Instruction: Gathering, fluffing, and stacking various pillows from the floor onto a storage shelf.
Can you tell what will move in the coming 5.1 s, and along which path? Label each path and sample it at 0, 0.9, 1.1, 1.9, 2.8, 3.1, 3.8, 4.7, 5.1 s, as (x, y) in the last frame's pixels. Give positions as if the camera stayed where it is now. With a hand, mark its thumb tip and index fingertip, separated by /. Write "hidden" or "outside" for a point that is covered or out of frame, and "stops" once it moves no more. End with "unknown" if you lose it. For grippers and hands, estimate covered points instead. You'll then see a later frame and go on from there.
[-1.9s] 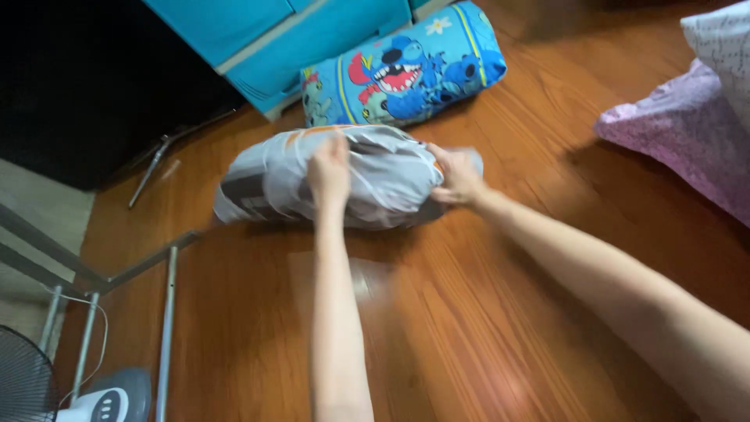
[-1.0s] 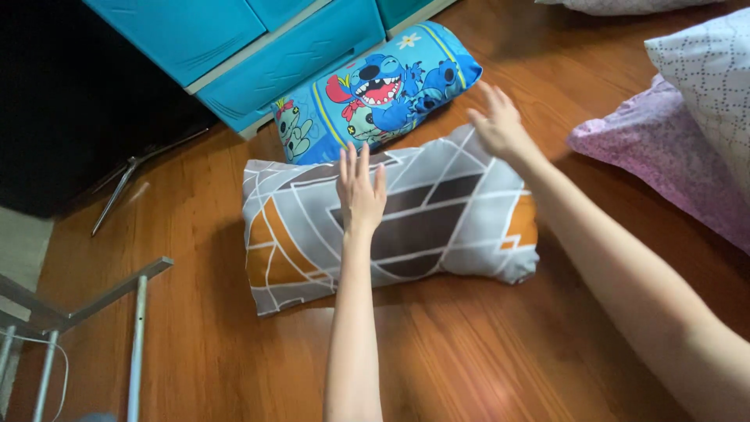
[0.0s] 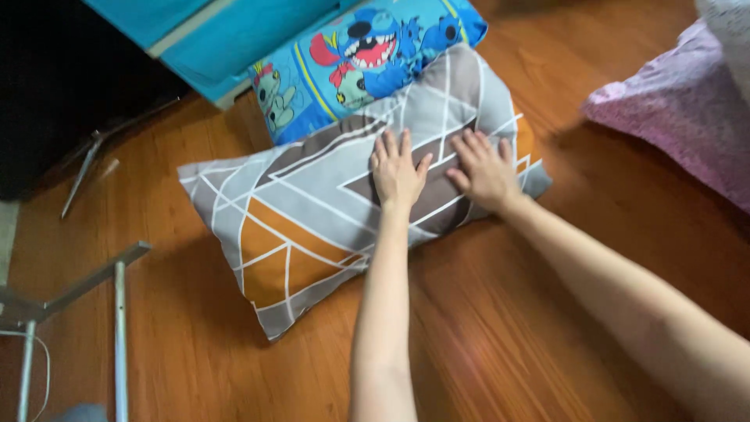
gray and orange geometric pillow: (366, 193) (416, 173) (431, 171) (412, 184) (365, 219) (374, 218) (349, 13) outside outside
left hand: (428, 154)/(402, 129) (332, 199)/(318, 186) (332, 195)/(325, 184) (314, 216)/(297, 207) (342, 216)/(314, 202) (284, 278)/(247, 298) (202, 83)/(215, 112) outside (301, 8)/outside
right hand: (448, 173)/(452, 139) (378, 165)/(374, 145) (359, 186)/(348, 160) (373, 219)/(358, 200) (444, 203)/(430, 170) (475, 168)/(536, 148) outside outside outside

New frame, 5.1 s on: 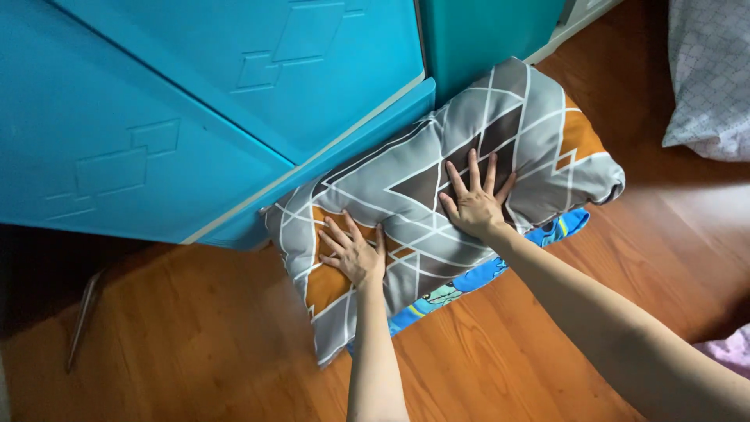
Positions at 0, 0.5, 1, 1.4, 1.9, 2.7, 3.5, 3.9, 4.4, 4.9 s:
gray and orange geometric pillow: (431, 205) (427, 199) (422, 203) (422, 207) (429, 211) (428, 211) (448, 224) stops
left hand: (379, 226)/(344, 212) (372, 220)/(335, 206) (405, 188)/(376, 163) (402, 194)/(380, 171) (405, 196)/(383, 176) (354, 247)/(314, 231) (647, 349)/(606, 314) outside/(702, 383) outside outside
right hand: (441, 198)/(448, 164) (430, 189)/(440, 156) (432, 193)/(438, 161) (408, 198)/(405, 167) (455, 169)/(470, 133) (452, 231)/(457, 191) outside outside outside outside

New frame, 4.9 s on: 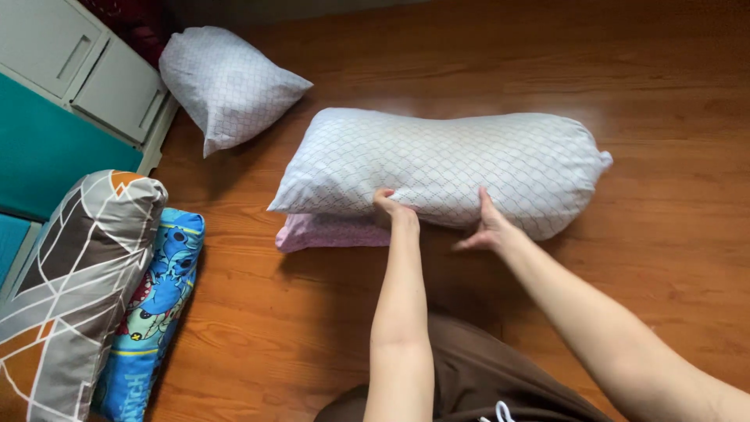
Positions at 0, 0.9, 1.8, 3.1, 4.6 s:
large white patterned pillow: (439, 168) (389, 167) (402, 183) (38, 242) (161, 187)
left hand: (388, 190)/(389, 199) (348, 178)/(346, 186) (357, 217)/(355, 220) outside (162, 292)/(177, 288)
right hand: (470, 183)/(469, 210) (433, 177)/(431, 184) (440, 208)/(441, 207) (80, 252)/(85, 245) (256, 191)/(258, 181)

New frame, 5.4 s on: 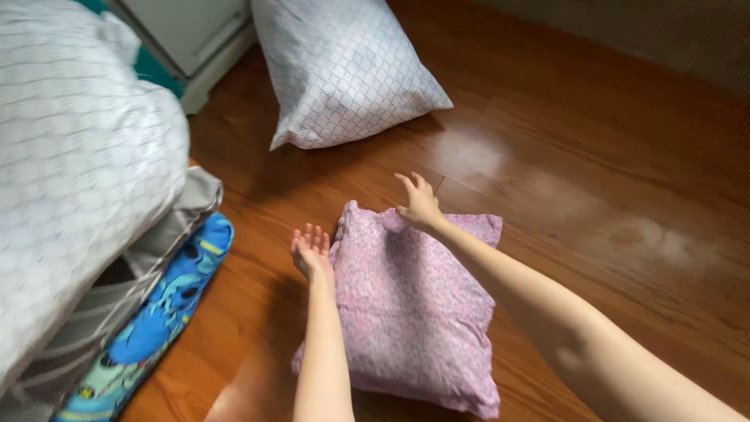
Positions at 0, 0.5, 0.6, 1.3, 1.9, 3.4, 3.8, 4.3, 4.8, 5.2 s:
smaller white patterned pillow: (340, 68) (340, 68) (367, 70) (374, 108) (379, 135) (441, 152) (392, 153) (383, 164) (375, 159) (374, 171)
left hand: (298, 239)/(296, 233) (321, 166)/(295, 159) (350, 143)/(316, 129) (394, 190)/(381, 185) (383, 218)/(370, 224) (407, 184)/(408, 173) (292, 163)/(290, 151) (313, 196)/(315, 148) (303, 189)/(295, 159) (311, 198)/(299, 189)
right hand: (399, 210)/(398, 175) (391, 218)/(397, 192) (399, 225)/(405, 200) (399, 226)/(406, 204) (415, 225)/(404, 216) (415, 192)/(398, 168) (356, 195)/(328, 170) (383, 198)/(358, 179) (309, 203)/(304, 165) (322, 227)/(321, 204)

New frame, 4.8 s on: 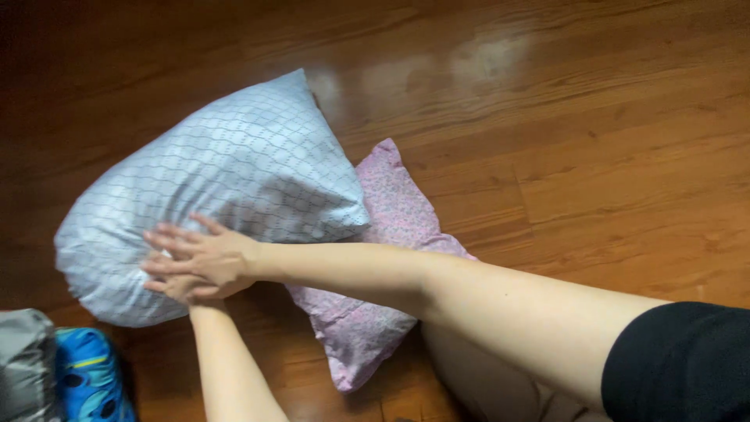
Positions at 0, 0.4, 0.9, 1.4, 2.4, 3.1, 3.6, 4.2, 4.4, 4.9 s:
smaller white patterned pillow: (211, 199) (239, 218) (188, 306) (193, 335) (224, 366) outside hidden hidden hidden hidden
left hand: (185, 280)/(150, 252) (220, 264)/(198, 266) (223, 281)/(224, 284) (225, 294)/(185, 284) (234, 373)/(236, 385) outside outside outside outside outside
right hand: (196, 297)/(149, 265) (241, 302)/(222, 276) (242, 267)/(240, 266) (223, 290)/(196, 266) (288, 267)/(323, 237) (197, 288)/(193, 284) outside outside outside outside

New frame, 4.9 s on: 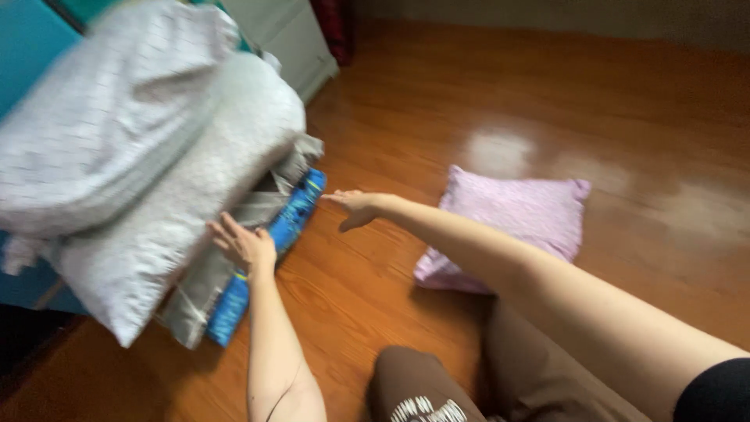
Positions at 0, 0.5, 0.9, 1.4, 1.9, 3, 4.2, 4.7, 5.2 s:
pink floral pillow: (506, 229) (506, 229) (527, 211) (551, 219) (479, 182) (51, 163) (27, 136) (73, 161) (60, 158)
left hand: (260, 228)/(222, 213) (429, 231)/(405, 217) (465, 232)/(424, 237) (462, 215)/(433, 223) (365, 173)/(354, 169) (83, 233)/(119, 256) (122, 258)/(132, 283) (147, 274)/(150, 314) (171, 253)/(124, 266)
right hand: (342, 233)/(322, 196) (512, 245)/(504, 230) (527, 257)/(568, 236) (555, 231)/(555, 226) (487, 179)/(492, 138) (172, 150)/(149, 137) (176, 153)/(150, 139) (255, 174)/(239, 179) (267, 193)/(257, 198)

